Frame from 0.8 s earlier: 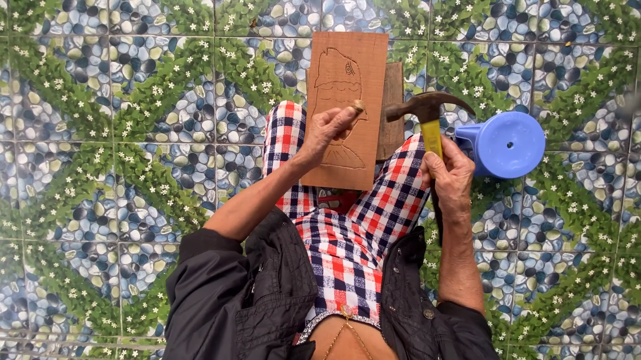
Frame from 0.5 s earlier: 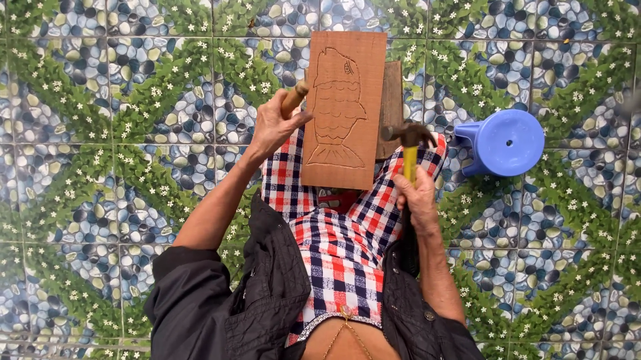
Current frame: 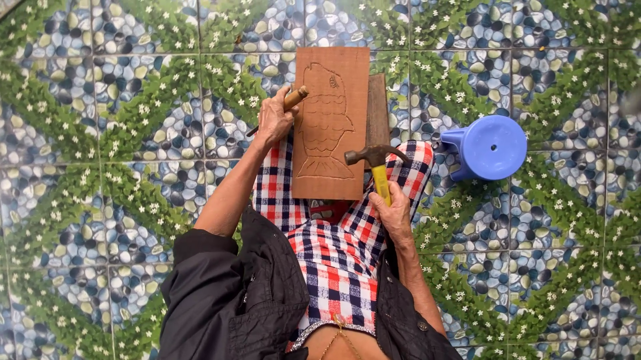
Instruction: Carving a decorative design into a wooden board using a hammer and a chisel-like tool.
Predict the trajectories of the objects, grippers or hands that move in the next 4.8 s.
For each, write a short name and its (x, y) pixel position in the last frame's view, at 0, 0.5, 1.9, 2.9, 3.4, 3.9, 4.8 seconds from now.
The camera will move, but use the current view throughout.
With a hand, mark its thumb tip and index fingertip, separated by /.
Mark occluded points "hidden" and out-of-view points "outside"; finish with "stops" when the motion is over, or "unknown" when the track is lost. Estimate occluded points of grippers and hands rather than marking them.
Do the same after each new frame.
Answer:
wooden-handled chisel: (279, 109) (311, 94) (292, 174) (277, 153) (278, 160) (320, 202) (327, 197)
wooden board with fish carving: (330, 123) (344, 124) (358, 126) stops
left hand: (298, 108)/(291, 88) (325, 98)/(323, 91) (311, 178)/(319, 151) (276, 146)/(271, 146) (280, 159)/(275, 152) (328, 225)/(329, 208) (328, 206)/(338, 207)

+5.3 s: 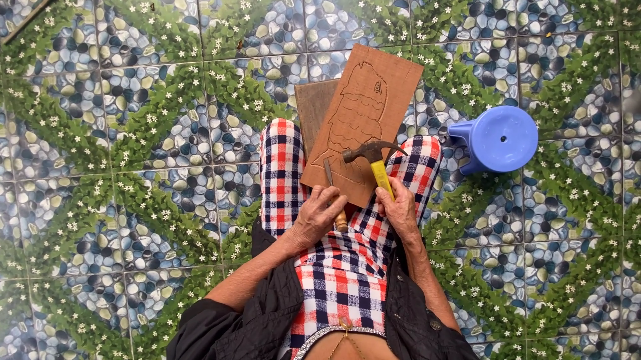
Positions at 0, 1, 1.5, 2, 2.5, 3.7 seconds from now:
claw hammer with yellow handle: (379, 171) (383, 237) (381, 235) (400, 213) (397, 214) (420, 214)
wooden-handled chisel: (335, 195) (331, 184) (328, 182) (329, 196) (330, 194) (313, 165)
left hand: (339, 203)/(347, 198) (333, 185)/(340, 176) (336, 187)/(334, 175) (339, 204)/(339, 197) (340, 203)/(341, 196) (325, 167)/(323, 158)
right hand: (378, 188)/(379, 181) (373, 235)/(376, 231) (374, 233)/(368, 227) (391, 218)/(402, 208) (386, 222)/(401, 213) (411, 221)/(422, 214)

